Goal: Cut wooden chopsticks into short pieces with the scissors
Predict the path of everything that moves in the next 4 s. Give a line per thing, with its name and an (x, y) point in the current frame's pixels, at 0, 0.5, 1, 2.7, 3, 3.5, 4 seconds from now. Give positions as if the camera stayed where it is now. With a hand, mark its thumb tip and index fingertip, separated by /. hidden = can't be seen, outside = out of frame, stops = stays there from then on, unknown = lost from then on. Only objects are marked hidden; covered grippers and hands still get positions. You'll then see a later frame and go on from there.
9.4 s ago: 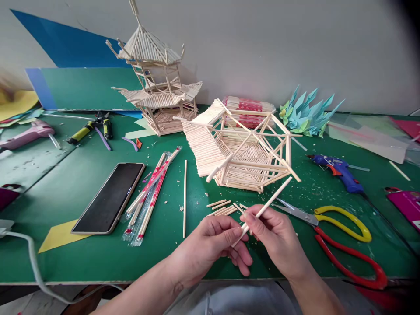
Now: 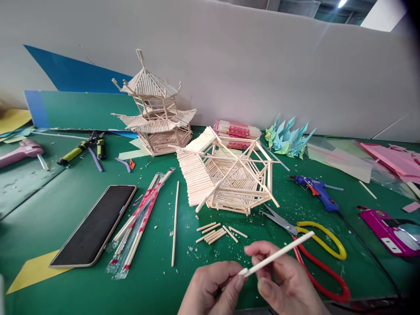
wooden chopstick: (277, 255) (271, 256) (271, 266) (315, 261) (304, 264) (297, 259) (279, 248)
short chopstick piece: hidden (227, 273) (233, 285) hidden hidden (202, 217) (208, 218)
right hand: (257, 281)/(248, 256) (234, 268)/(233, 281) (244, 263)/(258, 298) (278, 244)/(282, 271) (268, 250)/(264, 264) (264, 252)/(259, 254) (250, 244)/(248, 253)

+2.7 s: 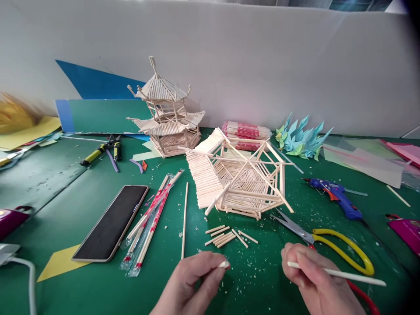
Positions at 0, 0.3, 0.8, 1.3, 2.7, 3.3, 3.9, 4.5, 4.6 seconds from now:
wooden chopstick: (337, 274) (323, 276) (315, 270) (294, 256) (265, 261) (259, 254) (258, 242) (255, 245) (256, 245)
short chopstick piece: hidden hidden hidden hidden (243, 268) (249, 262) (248, 253) stops
right hand: (293, 251)/(297, 282) (281, 258)/(277, 272) (277, 259)/(271, 261) (262, 249)/(259, 259) (257, 252)/(247, 252) (253, 250)/(243, 251) (256, 241)/(248, 250) (249, 246)/(249, 259) (250, 247)/(250, 260)

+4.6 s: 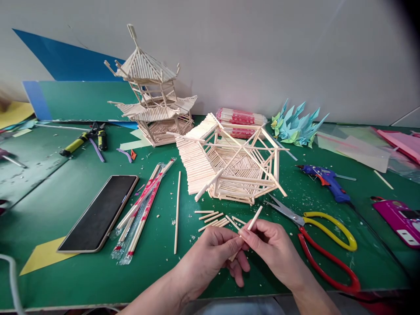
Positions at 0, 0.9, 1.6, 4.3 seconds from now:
wooden chopstick: (248, 230) (251, 231) (248, 228) (266, 250)
left hand: (250, 238)/(252, 262) (251, 236)/(251, 263) (248, 237)/(250, 256) (244, 277)/(251, 256)
right hand: (242, 231)/(242, 244) (243, 232)/(245, 248) (326, 237)/(322, 225) unknown

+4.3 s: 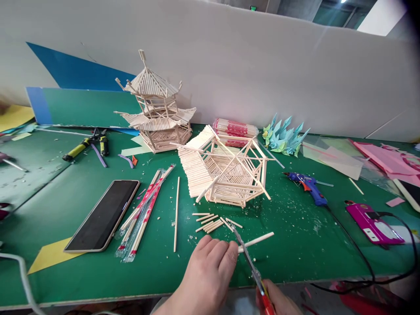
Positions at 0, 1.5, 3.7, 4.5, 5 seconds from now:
scissors with red and yellow handles: hidden (260, 291) hidden hidden (277, 263)
wooden chopstick: (253, 242) (252, 254) (251, 255) (250, 252) (223, 223)
short chopstick piece: hidden (233, 261) (231, 263) (230, 259) (210, 233)
left hand: (234, 263)/(241, 249) (241, 264)/(231, 297) (236, 265)/(242, 289) (234, 262)/(240, 283) (217, 237)/(222, 248)

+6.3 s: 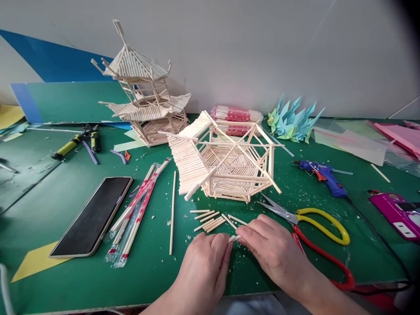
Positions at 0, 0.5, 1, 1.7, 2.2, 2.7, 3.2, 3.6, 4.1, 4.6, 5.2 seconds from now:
wooden chopstick: (239, 237) (249, 224) (251, 255) (237, 236) (238, 231) (236, 232) (236, 224) (239, 225) (242, 227) (244, 224) (241, 223)
short chopstick piece: (231, 239) (219, 230) (235, 239) (231, 228) (230, 228) (230, 227) (228, 225) (228, 230) (206, 214) stops
short chopstick piece: hidden (222, 229) (238, 240) (235, 229) (234, 228) (233, 228) (233, 223) (232, 230) (237, 229) (238, 227) (235, 229)
left hand: (227, 245)/(229, 263) (227, 236)/(223, 255) (243, 237)/(240, 260) (237, 228)/(246, 245) (235, 228)/(243, 243) (235, 229)/(242, 243) (236, 227)/(240, 241) (235, 230)/(240, 251) (202, 219)/(208, 214) (240, 228)/(247, 250) (244, 230)/(246, 254)
right hand: (242, 238)/(238, 240) (253, 226)/(245, 231) (245, 254)/(230, 210) (237, 226)/(239, 235) (238, 219)/(241, 231) (234, 222)/(237, 233) (237, 223)/(235, 235) (237, 221)/(240, 234) (242, 220)/(244, 232) (240, 219)/(243, 234) (237, 220)/(241, 236)

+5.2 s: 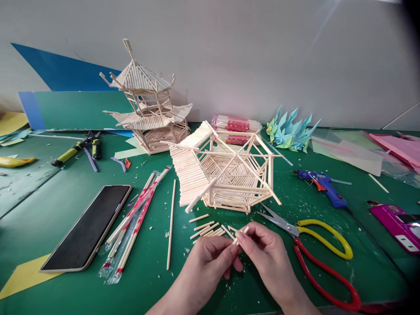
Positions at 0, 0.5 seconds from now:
wooden chopstick: (241, 235) (243, 247)
short chopstick piece: (236, 242) (234, 251)
right hand: (238, 232)/(243, 250) (238, 244)/(238, 259)

